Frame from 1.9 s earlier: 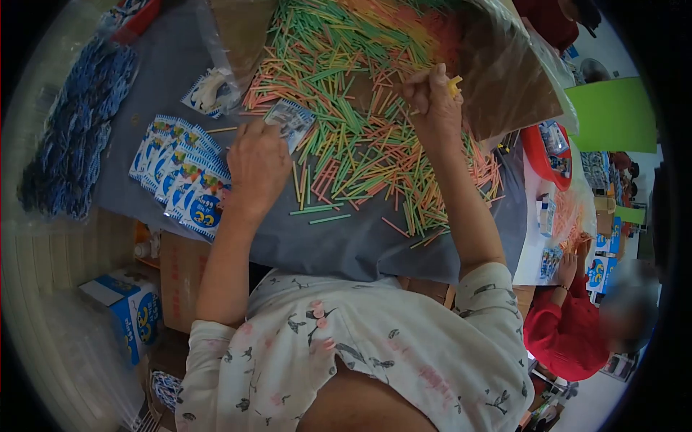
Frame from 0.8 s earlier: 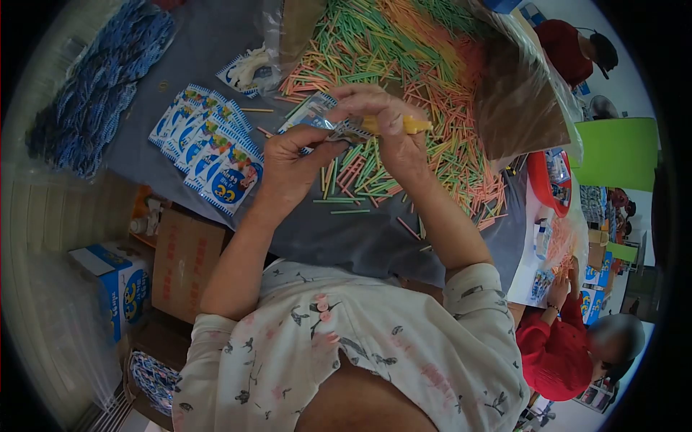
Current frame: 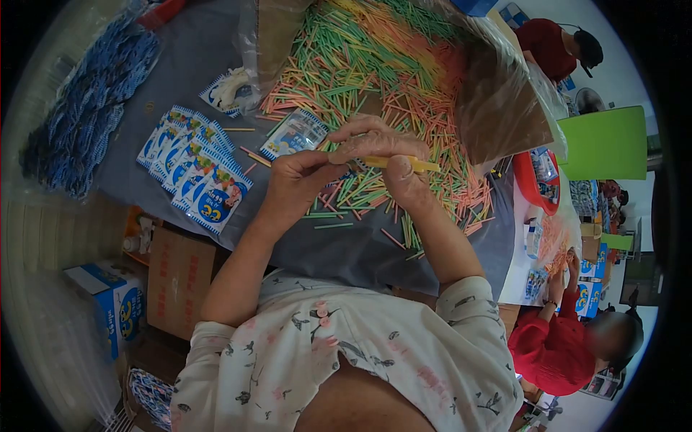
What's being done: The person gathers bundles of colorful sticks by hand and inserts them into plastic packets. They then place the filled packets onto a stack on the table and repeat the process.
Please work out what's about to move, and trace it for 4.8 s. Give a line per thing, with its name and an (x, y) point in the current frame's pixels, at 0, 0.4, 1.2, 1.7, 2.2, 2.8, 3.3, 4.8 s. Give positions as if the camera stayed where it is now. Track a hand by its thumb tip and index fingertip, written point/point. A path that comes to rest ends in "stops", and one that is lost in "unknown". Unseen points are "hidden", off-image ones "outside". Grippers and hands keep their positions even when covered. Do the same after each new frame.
bundle of yellow sticks: (399, 163) (407, 155) (354, 140) hidden hidden hidden hidden hidden
blue and white plastic packet: (351, 165) (346, 172) (344, 155) (277, 193) (248, 194) (243, 200) (225, 200) hidden
left hand: (340, 168)/(344, 161) (342, 176)/(347, 173) (337, 171)/(335, 155) (276, 209)/(267, 201) (238, 204)/(228, 199) (233, 210)/(221, 207) (222, 204)/(212, 205) (447, 54)/(453, 47)
right hand: (397, 166)/(342, 156) (433, 152)/(357, 157) (356, 141)/(325, 105) (417, 97)/(412, 75) (446, 52)/(453, 44) (447, 58)/(454, 41) (442, 54)/(454, 33) (445, 50)/(458, 39)

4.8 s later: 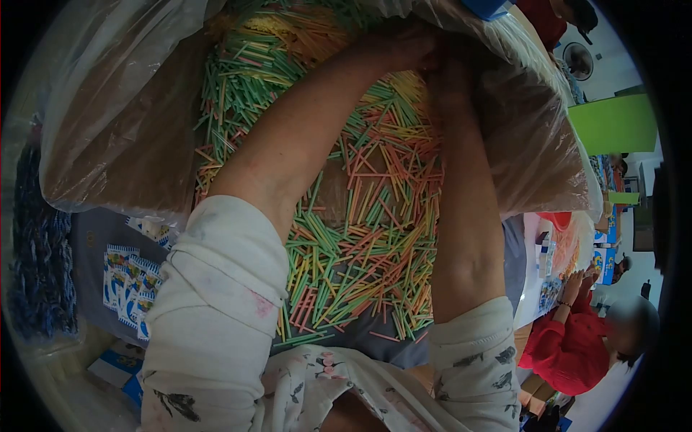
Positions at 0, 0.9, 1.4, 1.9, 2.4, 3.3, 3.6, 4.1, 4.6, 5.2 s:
handful of pink sticks: hidden hidden hidden hidden hidden hidden hidden hidden (369, 93) (347, 130)
left hand: (430, 60)/(437, 47) (418, 54)/(428, 44) (418, 60)/(425, 45) (423, 64)/(441, 46) (323, 74)/(341, 63) (398, 69)/(413, 60) (411, 42)/(418, 31) (417, 41)/(418, 19) (386, 36)/(393, 24) (389, 40)/(405, 30)
right hand: (425, 52)/(440, 31) (417, 69)/(427, 44) (413, 69)/(417, 51) (319, 180)/(322, 167) (341, 188)/(329, 144) (410, 50)/(417, 39) (412, 50)/(422, 29) (403, 44)/(417, 14) (383, 111)/(383, 93) (414, 88)/(413, 58)

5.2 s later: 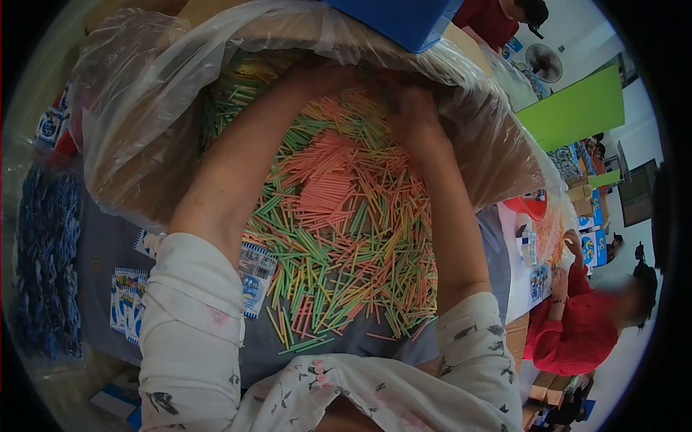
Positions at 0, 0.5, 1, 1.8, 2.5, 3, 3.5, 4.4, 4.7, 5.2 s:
left hand: (355, 75)/(368, 64) (353, 78)/(353, 69) (341, 78)/(346, 75) (348, 72)/(350, 72) (347, 72)/(347, 70) (343, 76)/(350, 72) (356, 72)/(362, 61) (358, 76)/(363, 66) (352, 72)/(360, 61) (339, 73)/(348, 69)
right hand: (378, 114)/(375, 88) (387, 90)/(390, 74) (396, 73)/(396, 60) (387, 69)/(389, 51) (390, 80)/(386, 53) (383, 71)/(382, 50) (385, 79)/(394, 57) (358, 111)/(357, 83) (382, 76)/(387, 56) (388, 86)/(387, 64)

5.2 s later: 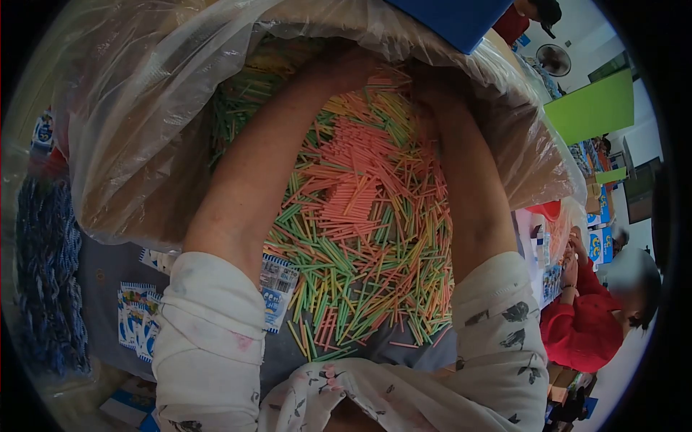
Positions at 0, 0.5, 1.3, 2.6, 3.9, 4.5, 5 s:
left hand: (360, 68)/(369, 63) (360, 70)/(366, 67) (363, 72)/(372, 64) (363, 71)/(362, 70) (394, 124)/(409, 100) (390, 110)/(388, 108) (388, 112)/(386, 108)
right hand: (410, 82)/(408, 58) (406, 84)/(407, 62) (420, 106)/(417, 87) (398, 70)/(397, 64) (402, 76)/(407, 63) (394, 87)/(401, 80) (406, 109)/(406, 107)

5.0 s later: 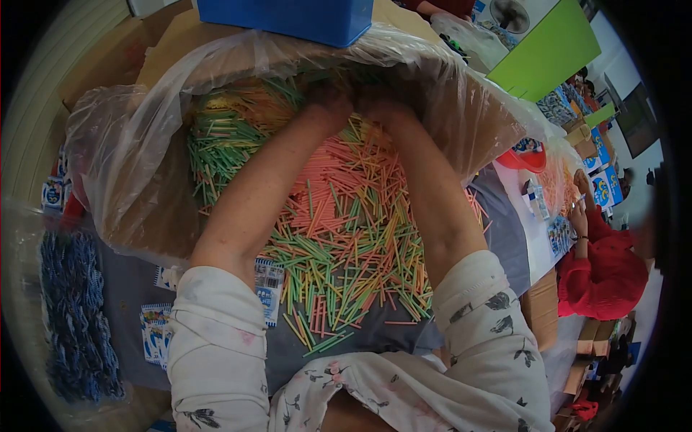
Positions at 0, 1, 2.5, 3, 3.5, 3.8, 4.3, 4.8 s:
bundle of pink sticks: hidden hidden hidden hidden hidden (290, 145) (336, 182) (322, 229)
left hand: (337, 114)/(337, 110) (340, 111)/(349, 100) (169, 278)/(163, 270) (236, 309)/(215, 302) (271, 310)/(263, 302) (265, 309)/(260, 302) (273, 321)/(271, 317) (266, 317)/(263, 312)
right hand: (354, 106)/(356, 104) (351, 80)/(350, 57) (383, 298)/(372, 286) (328, 159)/(325, 151) (296, 138)/(291, 125) (285, 145)/(290, 133) (302, 180)/(282, 187) (318, 197)/(281, 227)

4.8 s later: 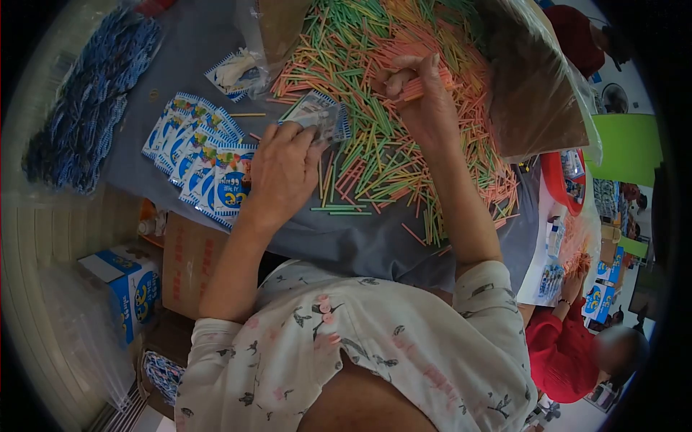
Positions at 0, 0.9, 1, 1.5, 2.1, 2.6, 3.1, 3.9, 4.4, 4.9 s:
bundle of pink sticks: (424, 84) (443, 37) (420, 42) (392, 79) (339, 115) hidden hidden hidden hidden hidden
blue and white plastic packet: (320, 121) (335, 129) (334, 130) (340, 108) (328, 115) (246, 171) (236, 171) stops
blue and white plastic packet: hidden (340, 151) (340, 151) (340, 151) (340, 151) (340, 151) (356, 171) (351, 148) stops
bundle of pink sticks: hidden hidden hidden hidden hidden hidden hidden (456, 63) (391, 95) (401, 109)
left hand: (313, 141)/(312, 136) (314, 145)/(304, 140) (317, 146)/(309, 136) (330, 134)/(321, 121) (328, 140)/(329, 122) (244, 182)/(247, 161) (346, 209)/(346, 177) (322, 149)/(324, 136) (317, 154)/(315, 143) (314, 150)/(313, 148)
right hand: (438, 58)/(391, 64) (422, 33)/(419, 24) (417, 39)/(422, 33) (424, 41)/(337, 63) (317, 118)/(281, 82) (409, 74)/(415, 60) (401, 45)/(411, 40) (467, 37)/(411, 39) (395, 70)/(346, 89) (414, 78)/(356, 97)

